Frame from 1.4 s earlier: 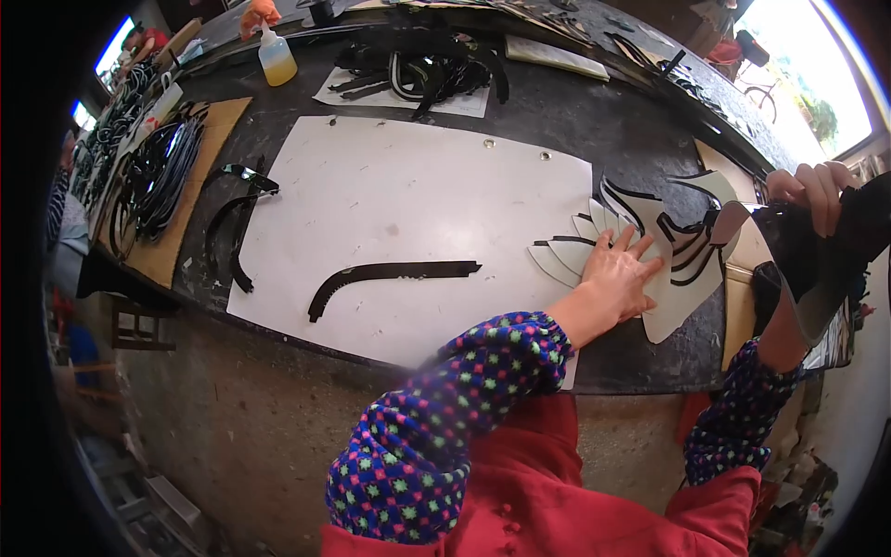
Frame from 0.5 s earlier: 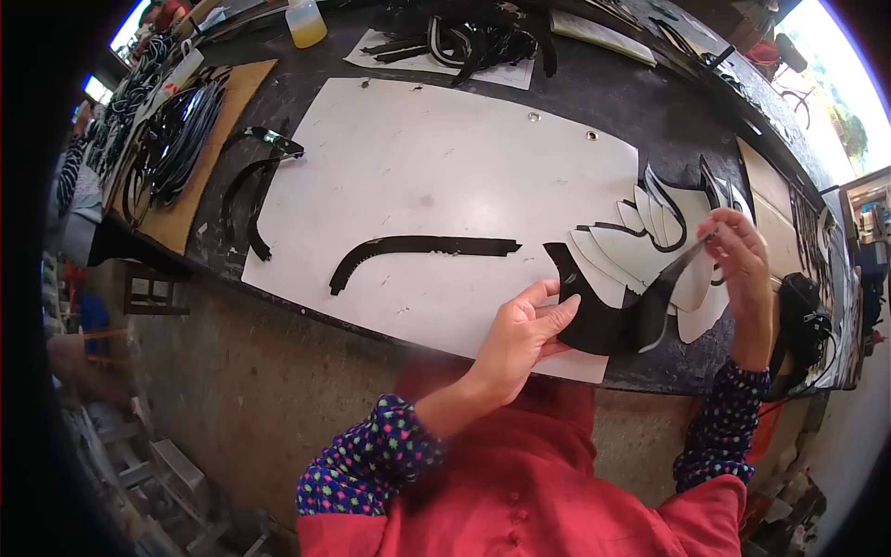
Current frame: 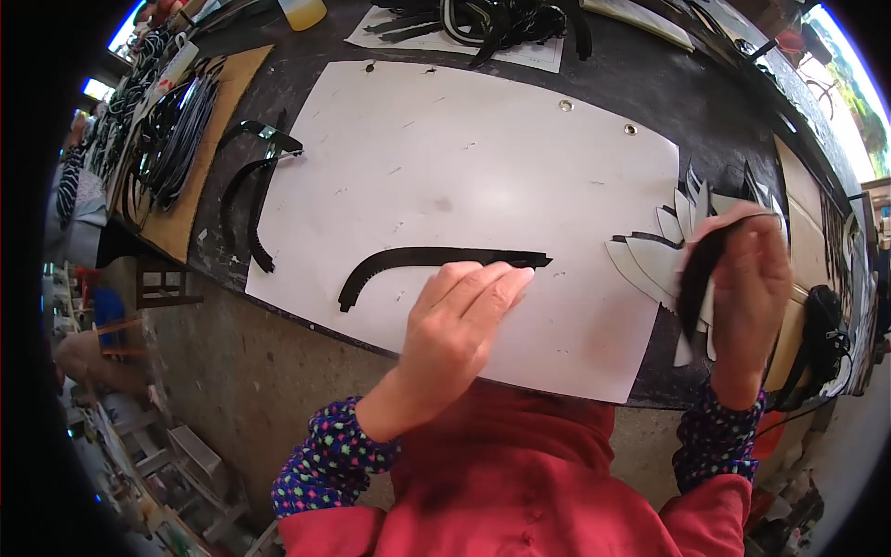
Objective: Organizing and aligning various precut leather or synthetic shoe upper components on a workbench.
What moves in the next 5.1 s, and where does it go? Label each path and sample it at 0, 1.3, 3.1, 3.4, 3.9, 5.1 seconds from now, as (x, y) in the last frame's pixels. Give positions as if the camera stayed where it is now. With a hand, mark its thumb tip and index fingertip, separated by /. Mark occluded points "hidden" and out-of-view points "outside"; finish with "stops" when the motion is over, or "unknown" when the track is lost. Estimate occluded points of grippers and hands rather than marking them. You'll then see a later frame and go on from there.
black shoe upper with pale backing: (700, 278) (625, 185) stops
left hand: (507, 296)/(522, 274) (474, 284)/(499, 267) (497, 298)/(507, 263) (525, 294)/(521, 254) (521, 283)/(516, 274) (511, 289)/(512, 274)
right hand: (732, 234)/(716, 224) (562, 270)/(568, 270) (561, 271)/(567, 271) stops

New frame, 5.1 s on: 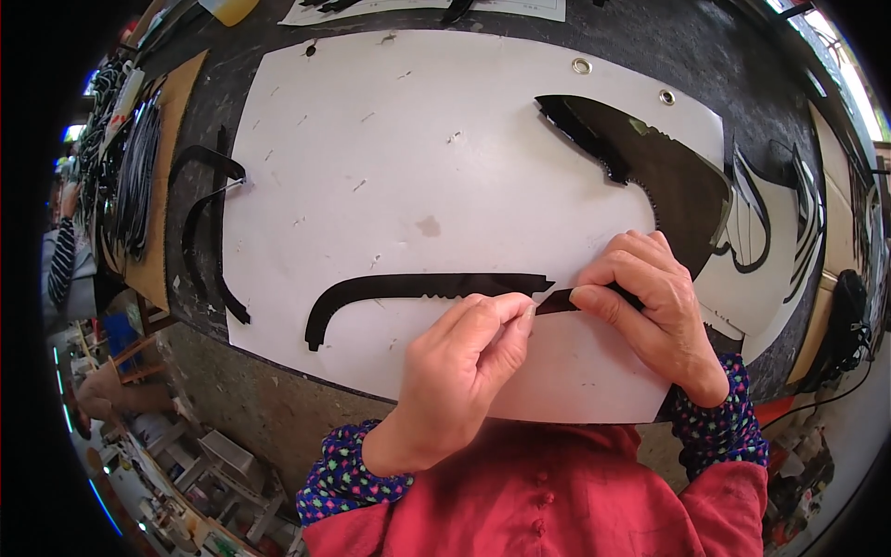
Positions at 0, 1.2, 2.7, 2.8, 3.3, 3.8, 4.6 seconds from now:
left hand: (523, 320)/(523, 301) (448, 352)/(449, 347) (499, 340)/(491, 340) (501, 341)/(492, 342) (501, 341)/(495, 339) (499, 339)/(493, 340) (505, 347)/(513, 341)
right hand: (578, 297)/(589, 295) (584, 282)/(593, 279) (589, 287)/(600, 286) (591, 296)/(601, 294) (578, 282)/(590, 282) stops

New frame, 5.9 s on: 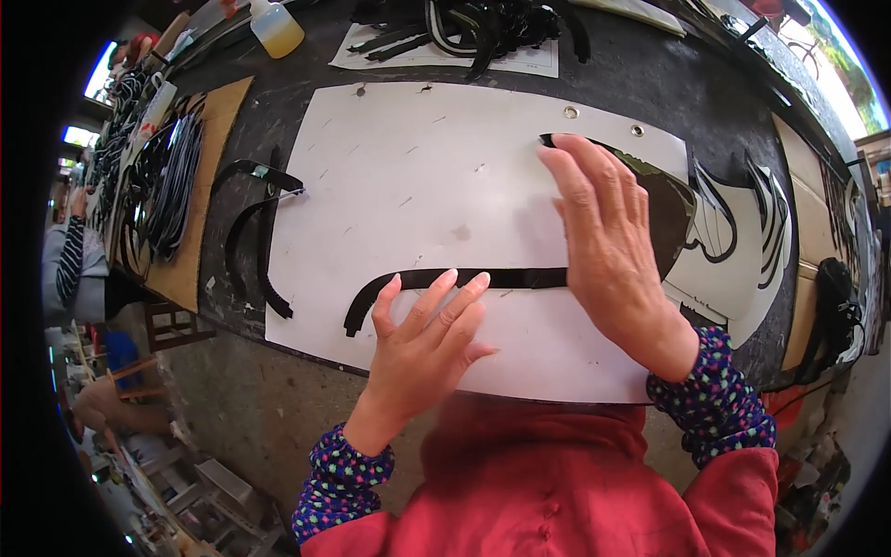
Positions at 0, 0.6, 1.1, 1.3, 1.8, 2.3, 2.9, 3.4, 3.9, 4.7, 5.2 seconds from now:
black shoe upper with pale backing: (665, 209) (665, 209) (647, 197) (721, 254) hidden (163, 144) hidden hidden hidden hidden hidden
curved black trim strip: (429, 277) (429, 277) (425, 274) (369, 448) hidden hidden hidden hidden hidden hidden hidden
black shoe upper with pale backing: hidden hidden hidden hidden (721, 262) (739, 262) (691, 269) (672, 298) (670, 341) (625, 323) (655, 193)
curved black trim strip: (234, 234) (234, 234) (234, 234) (234, 234) (234, 234) (234, 234) (235, 254) (387, 251) (418, 246) (383, 248) (394, 262)
left hand: (490, 342)/(470, 317) (479, 316)/(477, 294) (649, 305)/(633, 236) (707, 285)/(649, 200) unknown
right hand: (570, 219)/(548, 150) (496, 193)/(493, 144) (653, 174)/(665, 149) (699, 151)/(680, 121) (779, 212)/(774, 202) (737, 267)/(755, 252) (670, 327)/(622, 272) (614, 378)/(566, 361) (683, 293)/(684, 246) (619, 315)/(616, 303) (622, 254)/(607, 227)

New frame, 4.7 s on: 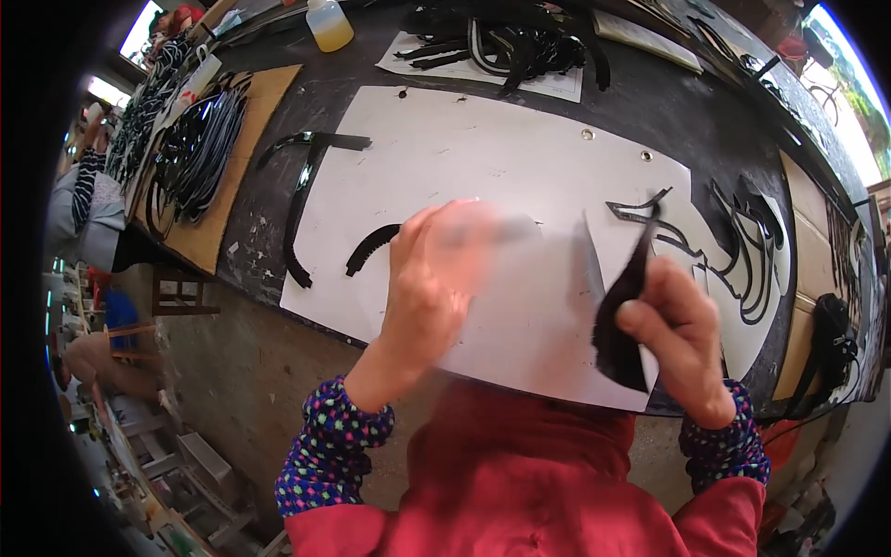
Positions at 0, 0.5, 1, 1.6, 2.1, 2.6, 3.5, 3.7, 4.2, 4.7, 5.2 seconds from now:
black shoe upper with pale backing: (622, 313) (659, 208) (646, 209) (627, 196) (628, 194) (632, 195) (631, 193) (632, 193) (629, 194) stops
curved black trim strip: (411, 230) (417, 247) (422, 254) (420, 258) stops
left hand: (475, 258)/(497, 218) (488, 287)/(508, 259) (478, 269)/(512, 258) (481, 292)/(508, 266) (481, 295)/(508, 267) (487, 290)/(503, 270) (485, 297)/(519, 274) (490, 297)/(525, 274) (488, 289)/(511, 266) (496, 285)/(504, 269) (497, 286)/(503, 270)
right hand: (617, 305)/(615, 298) (626, 263)/(614, 237) (589, 288)/(603, 280) (573, 276)/(593, 280) (571, 271)/(596, 279) (575, 273)/(595, 279) (567, 261)/(597, 273) (567, 264)/(596, 273) (586, 286)/(584, 269) (571, 268)/(572, 267) (574, 267)/(575, 266)

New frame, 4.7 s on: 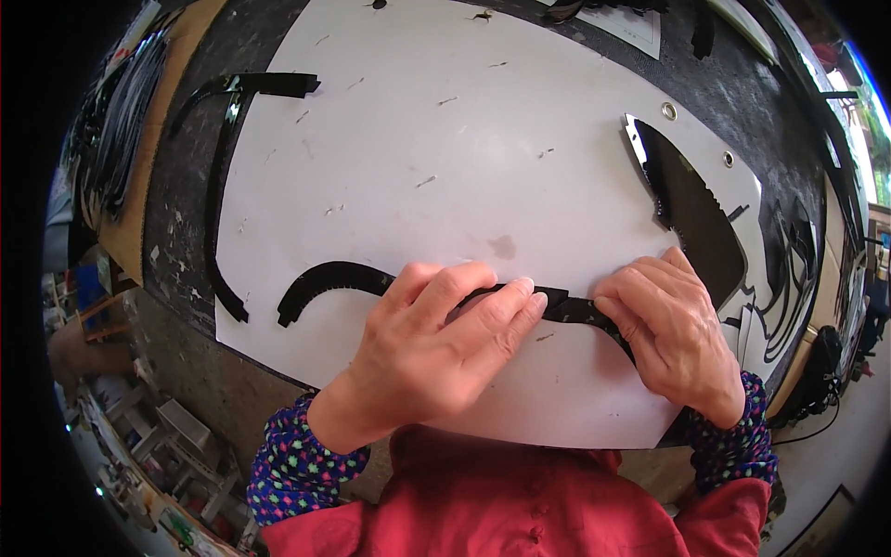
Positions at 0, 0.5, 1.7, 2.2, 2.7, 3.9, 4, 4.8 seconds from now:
black shoe upper with pale backing: (703, 223) (702, 216) (704, 225) (707, 235) (709, 235) (715, 255) (715, 255) outside
curved black trim strip: (398, 285) (396, 286) (397, 285) (395, 291) (393, 290) (370, 249) (376, 249) (262, 498)
left hand: (506, 317)/(521, 300) (507, 318)/(519, 301) (494, 318)/(512, 301) (524, 313)/(505, 310) (507, 316)/(518, 305) (394, 262)/(416, 238) (395, 260)/(417, 238) unknown
right hand: (609, 301)/(613, 304) (612, 298)/(616, 303) (614, 302)/(615, 298) (615, 314)/(617, 305) (610, 320)/(615, 310) (509, 188)/(486, 123) (516, 185)/(495, 124) (864, 355)/(855, 256)

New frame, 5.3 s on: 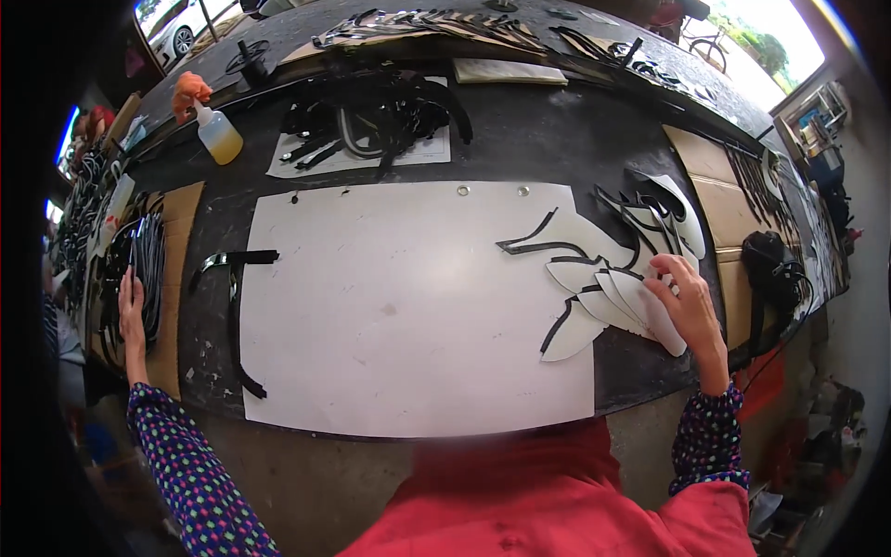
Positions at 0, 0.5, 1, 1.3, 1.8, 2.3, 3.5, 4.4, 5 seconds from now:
black shoe upper with pale backing: (654, 295) (649, 297) (642, 297) (637, 298) (644, 295) hidden (521, 258) (498, 246) (498, 247)
curved black trim strip: (227, 259) (227, 259) (227, 259) (227, 259) (227, 259) (227, 259) (347, 347) stops
left hand: (129, 284)/(120, 267) (390, 305)/(407, 269) (631, 343)/(633, 328) (614, 337)/(617, 319) (609, 343)/(614, 317) (601, 337)/(610, 317) (417, 339)/(415, 329) stops
right hand: (648, 284)/(654, 260) (654, 319)/(657, 294) (652, 320)/(657, 294) (643, 325)/(649, 299) (662, 317)/(665, 300) unknown

